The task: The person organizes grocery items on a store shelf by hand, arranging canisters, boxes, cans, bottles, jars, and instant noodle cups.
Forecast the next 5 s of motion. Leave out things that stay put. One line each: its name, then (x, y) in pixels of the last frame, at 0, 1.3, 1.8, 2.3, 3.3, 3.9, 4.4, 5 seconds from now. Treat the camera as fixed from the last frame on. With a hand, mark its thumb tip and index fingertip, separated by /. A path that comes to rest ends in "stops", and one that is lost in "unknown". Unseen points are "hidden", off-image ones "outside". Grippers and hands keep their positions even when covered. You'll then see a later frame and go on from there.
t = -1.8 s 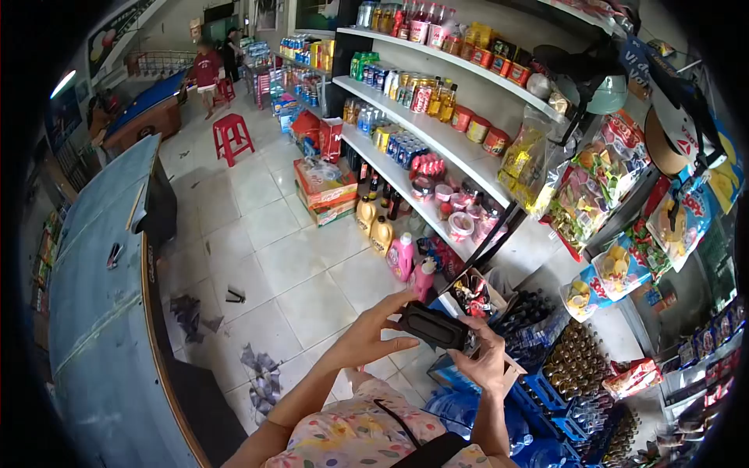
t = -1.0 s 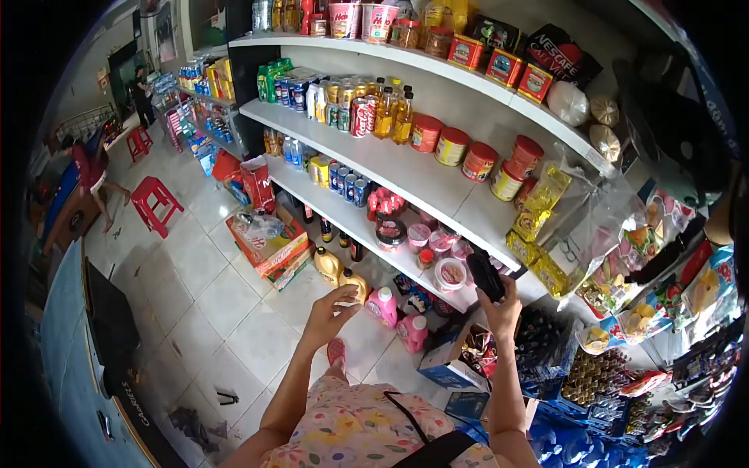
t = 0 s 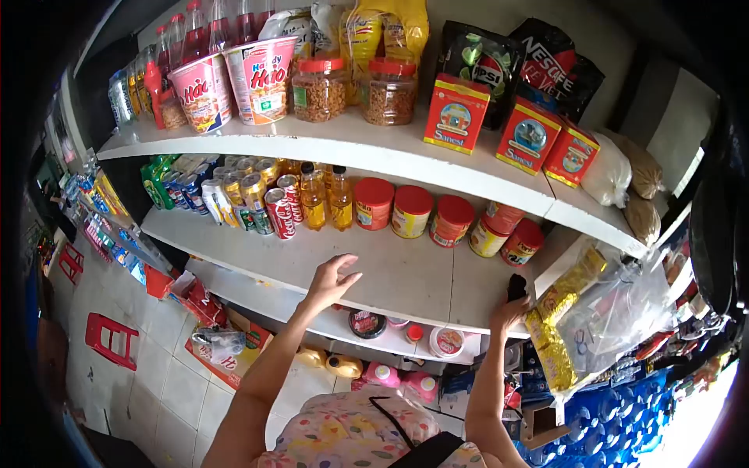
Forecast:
yellow canister with red lid: (411, 212) (328, 255) (291, 245) (276, 241) stops
red canister with red lid: (451, 221) (452, 222) (432, 245) (334, 255) (319, 248) stops
red canister with red lid: (373, 204) (373, 204) (373, 204) (373, 204) (378, 218) (380, 264) stops
red canister with red lid: (503, 215) (503, 215) (503, 215) hidden hidden hidden hidden (438, 277)
left hand: (358, 273)/(355, 257) (341, 264)/(320, 231) (299, 253)/(278, 222) (285, 250)/(265, 214) (291, 261)/(253, 242) stops
right hand: (507, 296)/(530, 293) (442, 223)/(477, 208) (420, 251)/(457, 232) (317, 268)/(355, 239) (362, 221)/(398, 199) (421, 244)/(472, 217) (509, 212)/(518, 207) (423, 287)/(466, 259)

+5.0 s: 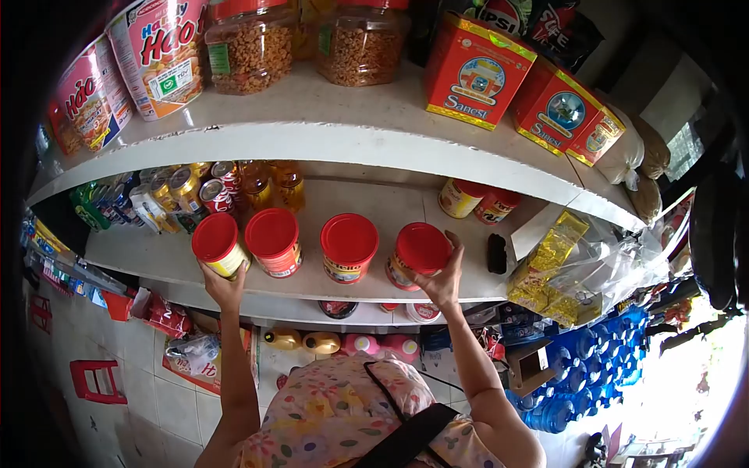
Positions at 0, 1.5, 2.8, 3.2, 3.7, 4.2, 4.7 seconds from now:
red canister with red lid: (418, 255) (401, 253) stops
yellow canister with red lid: (461, 197) (458, 257) stops
red canister with red lid: (496, 205) (496, 205) (456, 210) (436, 208) (441, 215) stops
right hand: (404, 270)/(449, 232) (448, 264)/(493, 227) (447, 207)/(469, 176) (420, 220)/(442, 185) (441, 269)/(470, 233) (474, 282)/(501, 254) (503, 261)/(508, 257)

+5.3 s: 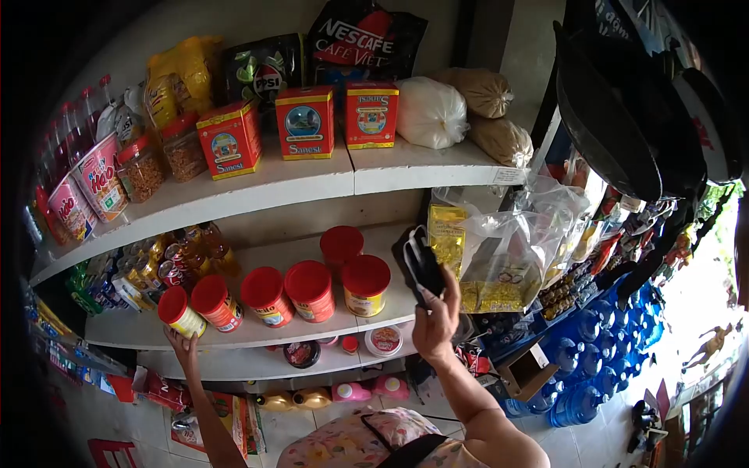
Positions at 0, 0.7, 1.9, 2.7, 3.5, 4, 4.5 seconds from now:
yellow canister with red lid: (365, 285) (365, 285) (371, 307) (395, 267) (396, 261) stops
red canister with red lid: (342, 248) (342, 248) (342, 248) (342, 248) (342, 257) (352, 292) (363, 284)
left hand: (192, 333)/(166, 320) (252, 344)/(238, 333) (327, 323)/(293, 308) (327, 323)/(291, 307) (327, 325)/(292, 308) (325, 324)/(291, 307) (290, 312)/(243, 291)
right hand: (422, 302)/(422, 288) (432, 65)/(434, 57) (359, 337)/(385, 296) (378, 279)/(418, 257) (341, 273)/(326, 232) (354, 308)/(334, 263) (305, 314)/(292, 262)

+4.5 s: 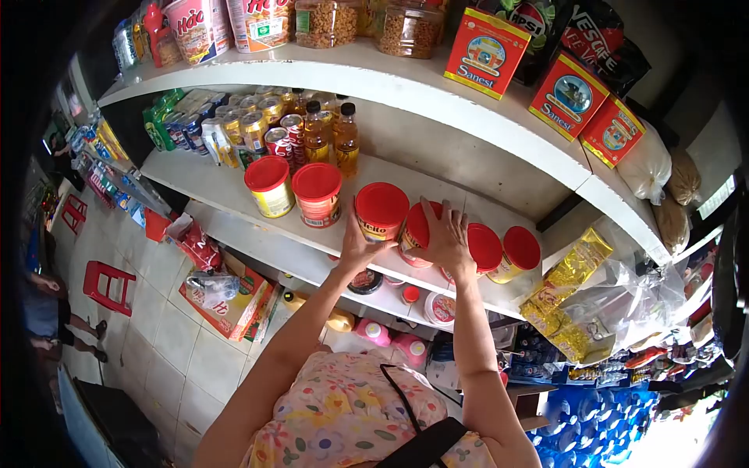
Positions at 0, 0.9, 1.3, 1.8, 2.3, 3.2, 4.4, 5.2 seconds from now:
yellow canister with red lid: (270, 186) (270, 186) (270, 186) (268, 183) (267, 185) (260, 184) (248, 180) (253, 180)
red canister with red lid: (318, 194) (318, 194) (318, 194) (303, 197) (304, 196) (304, 196) (301, 197) (311, 192)
red canister with red lid: (380, 214) (356, 210) (352, 207) (352, 207) (352, 207) (366, 210) stops
left hand: (397, 243)/(358, 197) (366, 245)/(342, 199) (271, 207)/(232, 181) (277, 207)/(260, 171) (275, 206)/(260, 174) (277, 208)/(256, 176) stops
right hand: (412, 254)/(428, 198) (404, 243)/(427, 195) (297, 208)/(318, 159) (286, 204)/(304, 168) (292, 218)/(299, 201) (343, 230)/(385, 216) (294, 213)/(308, 164) (410, 246)/(430, 198)

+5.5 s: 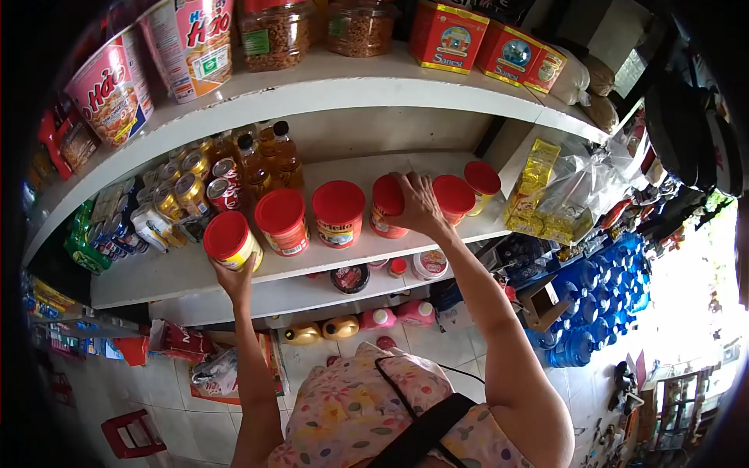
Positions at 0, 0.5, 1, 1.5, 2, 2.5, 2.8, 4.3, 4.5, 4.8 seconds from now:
red canister with red lid: (452, 200) (446, 204) (441, 199) stops
red Sanest box: (449, 37) (449, 37) (449, 37) (456, 28) (294, 185) (270, 198) stops
red Sanest box: (510, 54) (510, 54) (510, 54) (510, 54) (510, 54) (510, 54) (510, 54) (333, 192) stops
red Sanest box: (544, 69) (544, 69) (544, 69) (544, 69) (544, 69) (544, 69) (544, 69) (571, 80) (538, 180) (405, 176)
left hand: (250, 253)/(215, 243) (242, 309)/(213, 312) (375, 198)/(370, 187) (468, 53)/(421, 5) (313, 201)/(259, 171) (282, 208)/(245, 195) (391, 156)/(373, 129) (348, 201)/(321, 179) stops
right hand: (385, 220)/(393, 175) (444, 224)/(475, 192) (440, 215)/(474, 184) (450, 224)/(461, 203) (453, 223)/(464, 203) (460, 225)/(468, 208) (554, 183)/(557, 172) (579, 95)/(604, 87) (564, 200)/(580, 161) (407, 194)/(419, 168)

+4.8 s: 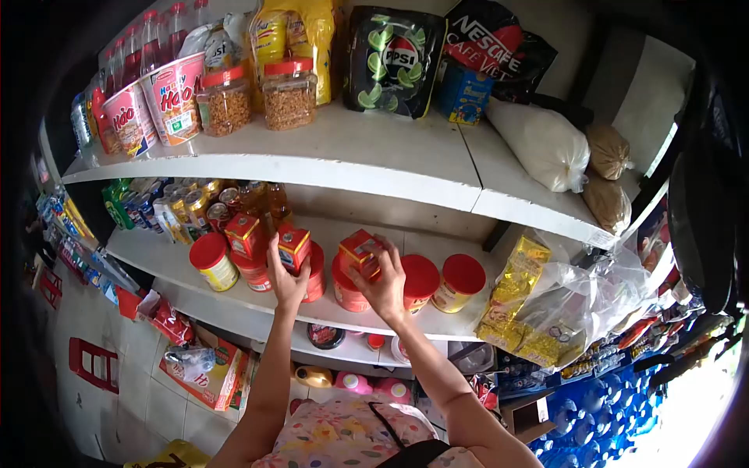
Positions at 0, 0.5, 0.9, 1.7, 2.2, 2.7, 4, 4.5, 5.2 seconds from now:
red Sanest box: (245, 235) (245, 235) (245, 235) (245, 235) (245, 235) (245, 235) (247, 239) (251, 236) (201, 236)
small blue box: (465, 95) (465, 95) (465, 95) (414, 298) (409, 267) (412, 266) (395, 266) stops
left hand: (306, 259)/(276, 233) (306, 257)/(276, 234) (307, 259)/(278, 235) (307, 258)/(278, 234) (306, 259)/(275, 236) (307, 264)/(276, 237) (217, 282)/(199, 246) stops
right hand: (351, 271)/(366, 247) (401, 287)/(435, 250) (462, 89)/(480, 56) (420, 322)/(449, 266) (412, 272)/(425, 246) (404, 274)/(445, 249) (219, 238)/(227, 210) (225, 237)/(237, 210) (190, 245)/(195, 216)

